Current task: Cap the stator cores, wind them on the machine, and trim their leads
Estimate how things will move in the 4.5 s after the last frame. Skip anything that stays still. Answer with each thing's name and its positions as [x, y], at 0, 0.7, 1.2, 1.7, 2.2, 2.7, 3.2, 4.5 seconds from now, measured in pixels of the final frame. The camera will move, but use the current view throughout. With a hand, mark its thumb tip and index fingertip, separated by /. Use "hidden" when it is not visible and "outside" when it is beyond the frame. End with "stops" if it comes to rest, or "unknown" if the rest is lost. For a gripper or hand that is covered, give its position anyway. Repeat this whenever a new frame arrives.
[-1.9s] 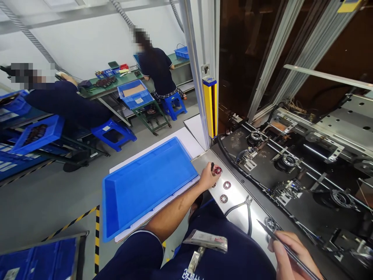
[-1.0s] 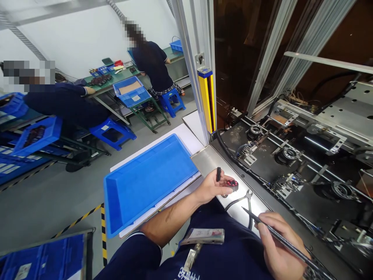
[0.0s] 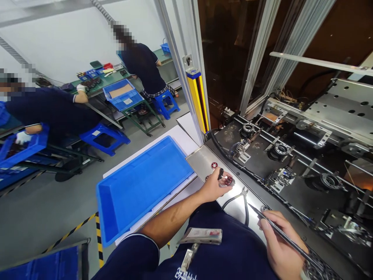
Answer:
red-wound stator: [229, 181] [240, 194] [229, 176] stops
copper-wound stator: [207, 178] [207, 178] [207, 178] [207, 179] [218, 185] [228, 198] [208, 174] [209, 173]
copper-wound stator: [220, 193] [220, 193] [220, 193] [220, 193] [220, 193] [220, 193] [220, 193] [234, 204]
black marker pen: [282, 234] [279, 234] [283, 235] [278, 234] [271, 228] [265, 225] [272, 231] [271, 234]
black marker cap: [220, 173] [226, 181] [228, 173] [203, 177] [204, 176] [212, 185] [203, 172] [219, 193]
left hand: [233, 189]/[225, 178] [242, 205]/[229, 186] [234, 175]/[232, 173] [209, 187]/[207, 177] [220, 191]/[208, 179] [227, 209]/[216, 189] [212, 178]/[207, 173] [235, 213]/[223, 196]
right hand: [262, 221]/[262, 217] [261, 217]/[260, 214] [264, 220]/[263, 217] [260, 219]/[259, 215] [253, 216]/[252, 212] [248, 215]/[247, 211] [256, 221]/[255, 218] [254, 222]/[253, 216]

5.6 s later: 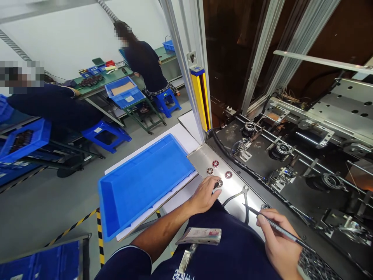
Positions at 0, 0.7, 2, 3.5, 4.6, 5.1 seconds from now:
black marker pen: [277, 228] [259, 215] [198, 150] stops
black marker cap: [221, 188] [234, 210] hidden hidden hidden hidden
dark unwound stator core: hidden hidden [280, 239] [256, 209] [249, 124] [249, 126]
left hand: [224, 193]/[223, 187] [238, 219]/[239, 213] [201, 154]/[196, 147] [259, 222]/[259, 202] [212, 167]/[211, 159] [213, 167]/[212, 160]
right hand: [260, 215]/[260, 215] [244, 213]/[244, 213] [272, 237]/[273, 231] [264, 214]/[254, 210] [246, 125]/[247, 122] [245, 128]/[248, 126]

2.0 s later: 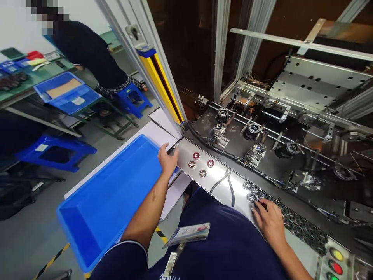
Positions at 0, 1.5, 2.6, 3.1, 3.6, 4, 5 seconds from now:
dark unwound stator core: [261, 206] [234, 188] [223, 112] stops
left hand: [178, 149]/[171, 143] [237, 199]/[237, 181] [192, 159]/[190, 151] [193, 159]/[191, 152] [193, 159]/[191, 152] [193, 158]/[191, 152] [230, 184]/[229, 179]
right hand: [254, 207]/[255, 202] [241, 190]/[233, 190] [218, 111]/[219, 108] [218, 114]/[221, 112] [220, 114]/[221, 111] [224, 114]/[220, 109] [238, 190]/[236, 186]

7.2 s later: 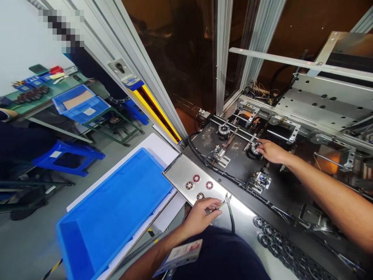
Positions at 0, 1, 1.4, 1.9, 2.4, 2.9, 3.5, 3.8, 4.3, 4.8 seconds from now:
dark unwound stator core: hidden hidden [257, 235] [265, 255] [257, 264] [299, 242] [300, 173] [299, 172] [301, 173] [303, 175]
dark unwound stator core: hidden [260, 224] [260, 224] [260, 224] [255, 223] [250, 221] [245, 209] [246, 208] [245, 209] [257, 233]
left hand: [221, 213]/[222, 204] [251, 247]/[257, 240] [252, 250]/[258, 244] [270, 271]/[259, 245] outside/[265, 262] [265, 255]/[268, 233] [251, 227]/[252, 219] [254, 224]/[254, 220] [259, 223]/[252, 208] [268, 266]/[266, 242]
right hand: [253, 151]/[252, 148] [269, 157]/[256, 146] [310, 246]/[321, 241] [266, 264]/[261, 250] [271, 276]/[256, 267] [314, 255]/[293, 246] [299, 176]/[297, 172] [296, 176]/[295, 173] [297, 173]/[299, 173] [266, 266]/[266, 252]

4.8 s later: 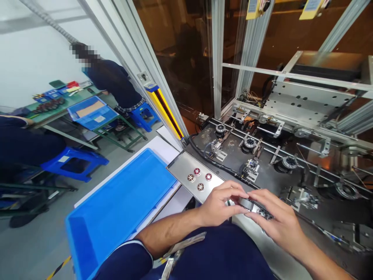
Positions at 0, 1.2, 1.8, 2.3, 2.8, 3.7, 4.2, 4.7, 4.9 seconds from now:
dark unwound stator core: [246, 204] [333, 183] hidden hidden [338, 190] hidden hidden hidden hidden
left hand: [249, 212]/[249, 199] [202, 173]/[198, 164] [181, 170]/[177, 170] [184, 172]/[179, 170] [184, 168]/[181, 164] stops
right hand: [248, 214]/[246, 200] [339, 184]/[331, 187] unknown

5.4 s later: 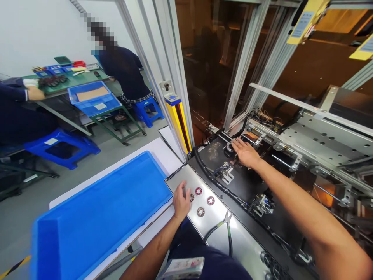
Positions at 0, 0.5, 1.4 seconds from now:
right hand: [235, 154]/[231, 145] outside outside

